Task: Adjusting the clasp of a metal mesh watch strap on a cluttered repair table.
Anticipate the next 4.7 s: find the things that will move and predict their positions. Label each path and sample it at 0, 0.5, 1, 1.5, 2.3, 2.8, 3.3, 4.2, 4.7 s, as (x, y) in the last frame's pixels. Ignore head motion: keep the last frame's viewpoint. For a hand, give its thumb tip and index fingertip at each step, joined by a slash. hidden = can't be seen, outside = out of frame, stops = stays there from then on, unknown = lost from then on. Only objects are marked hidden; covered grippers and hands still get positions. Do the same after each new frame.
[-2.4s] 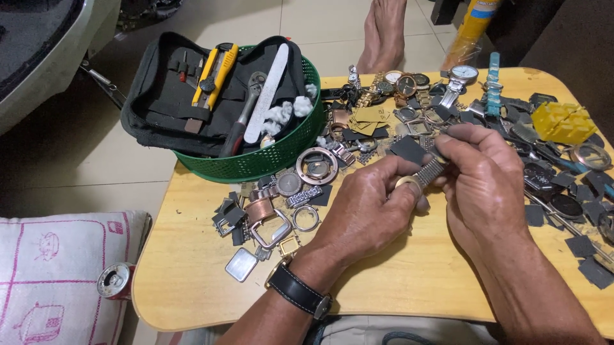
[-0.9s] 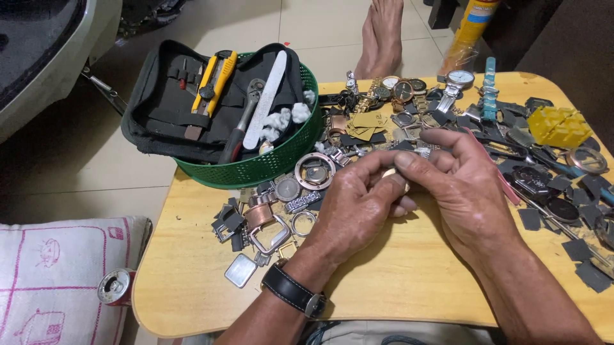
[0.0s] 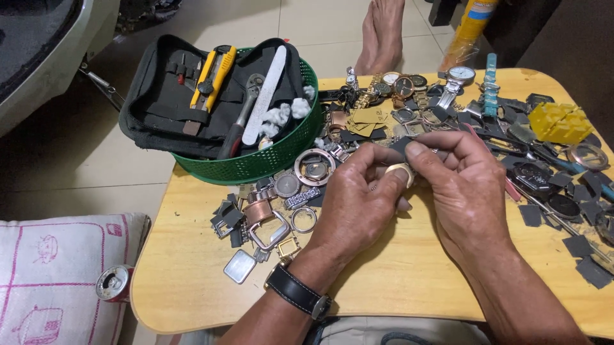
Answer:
gold-tone watch with metal mesh strap: (400, 173) (405, 172) (410, 170) (391, 163) (400, 171) (405, 170) (413, 176) (406, 177) (406, 177)
left hand: (404, 177)/(404, 166) (405, 178)/(400, 160) (412, 184)/(416, 188) (397, 167)/(402, 180) (402, 174)/(390, 144) (404, 179)/(416, 180) (414, 182)/(421, 195) (407, 180)/(416, 192) (405, 180)/(418, 190)
right hand: (415, 154)/(418, 139) (427, 151)/(440, 128) (450, 136)/(447, 133) (433, 144)/(425, 143) (418, 154)/(427, 135) (420, 155)/(424, 134) (423, 146)/(426, 140) (415, 149)/(414, 139) (416, 152)/(425, 131)

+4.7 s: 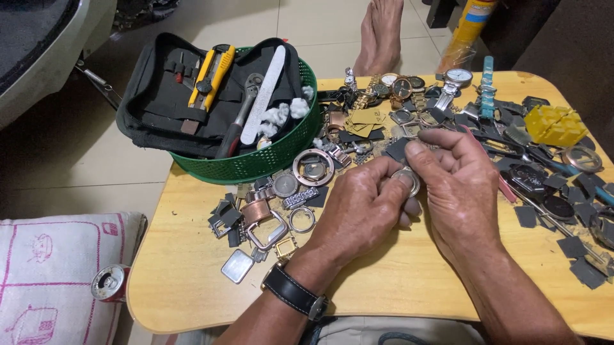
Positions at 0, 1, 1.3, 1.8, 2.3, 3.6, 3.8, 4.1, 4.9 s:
gold-tone watch with metal mesh strap: (406, 178) (411, 176) (415, 180) (398, 169) (397, 178) stops
left hand: (404, 182)/(417, 191) (419, 190)/(421, 193) (421, 194)/(422, 203) (402, 178)/(409, 184) (404, 193)/(415, 184) (402, 186)/(414, 178) (407, 191)/(415, 191) (405, 191)/(414, 179) (398, 188)/(410, 189)
right hand: (415, 154)/(424, 132) (424, 151)/(427, 137) (424, 150)/(428, 140) (423, 154)/(417, 139) (409, 155)/(409, 143) (407, 163)/(405, 142) (412, 155)/(411, 145) stops

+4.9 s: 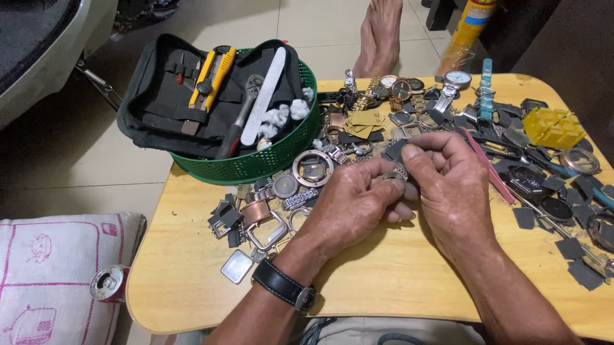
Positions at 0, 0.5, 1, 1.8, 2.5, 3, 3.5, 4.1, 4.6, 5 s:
left hand: (397, 188)/(409, 188) (395, 181)/(411, 181) (411, 185)/(410, 174) (403, 173)/(408, 180) (390, 169)/(388, 147) (386, 174)/(401, 154) (395, 180)/(378, 128) (396, 169)/(398, 168) (407, 174)/(402, 174) (408, 183)/(406, 181)
right hand: (409, 156)/(411, 141) (411, 162)/(422, 134) (424, 153)/(436, 132) (418, 163)/(421, 132) (430, 148)/(422, 132) (402, 164)/(403, 150) (412, 157)/(416, 137) (415, 159)/(428, 134) (417, 160)/(424, 135) (418, 163)/(429, 135)

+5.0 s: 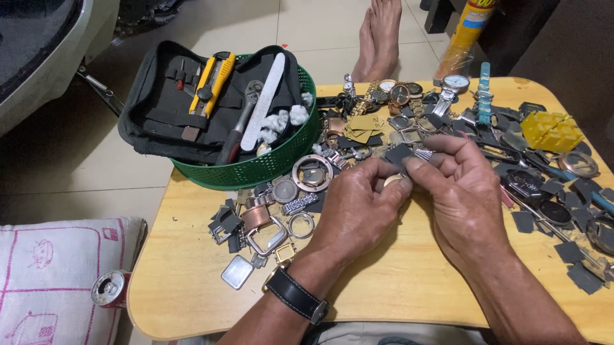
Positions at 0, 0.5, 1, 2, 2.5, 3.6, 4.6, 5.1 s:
left hand: (405, 187)/(403, 185) (401, 180)/(401, 184) (396, 187)/(404, 185) (396, 178)/(400, 185) (398, 179)/(401, 185) (398, 179)/(406, 183) (397, 186)/(406, 190) (390, 178)/(400, 183)
right hand: (415, 167)/(426, 139) (412, 164)/(410, 148) (423, 155)/(429, 139) (413, 165)/(423, 131) (415, 161)/(424, 132) (413, 166)/(423, 133) (417, 157)/(422, 133) (409, 167)/(415, 134)

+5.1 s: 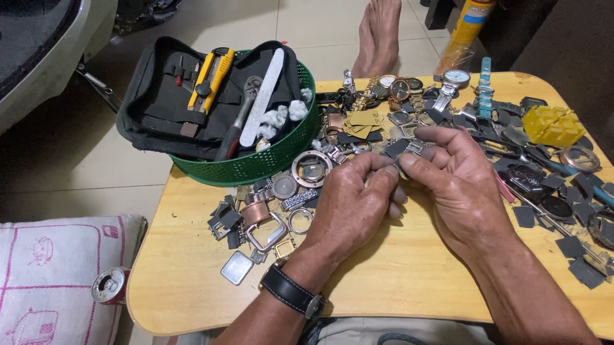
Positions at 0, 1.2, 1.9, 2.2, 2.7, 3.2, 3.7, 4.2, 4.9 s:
left hand: (391, 174)/(402, 180) (397, 176)/(407, 182) (390, 169)/(399, 173) (395, 175)/(405, 184) (393, 180)/(404, 184) (388, 171)/(404, 173) (400, 180)/(411, 183) (406, 183)/(414, 181) (401, 179)/(412, 187)
right hand: (411, 163)/(418, 130) (415, 163)/(423, 128) (411, 165)/(420, 129) (411, 161)/(420, 130) (423, 148)/(425, 132) (414, 162)/(423, 128) (419, 157)/(425, 131) (425, 151)/(427, 132) (417, 150)/(422, 134)

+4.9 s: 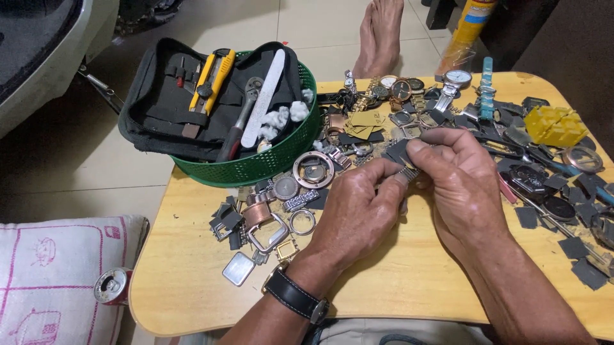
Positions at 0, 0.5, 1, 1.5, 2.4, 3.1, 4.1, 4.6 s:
gold-tone watch with metal mesh strap: (403, 175) (399, 173) (398, 171) (393, 167) (393, 175) stops
left hand: (400, 180)/(411, 188) (399, 179)/(406, 189) (395, 179)/(409, 190) (389, 174)/(404, 176) (391, 184)/(406, 173) (387, 181)/(402, 170) (392, 181)/(390, 151) (390, 182)/(388, 151)
right hand: (417, 151)/(422, 135) (412, 156)/(420, 131) (410, 154)/(421, 133) (405, 161)/(416, 130) stops

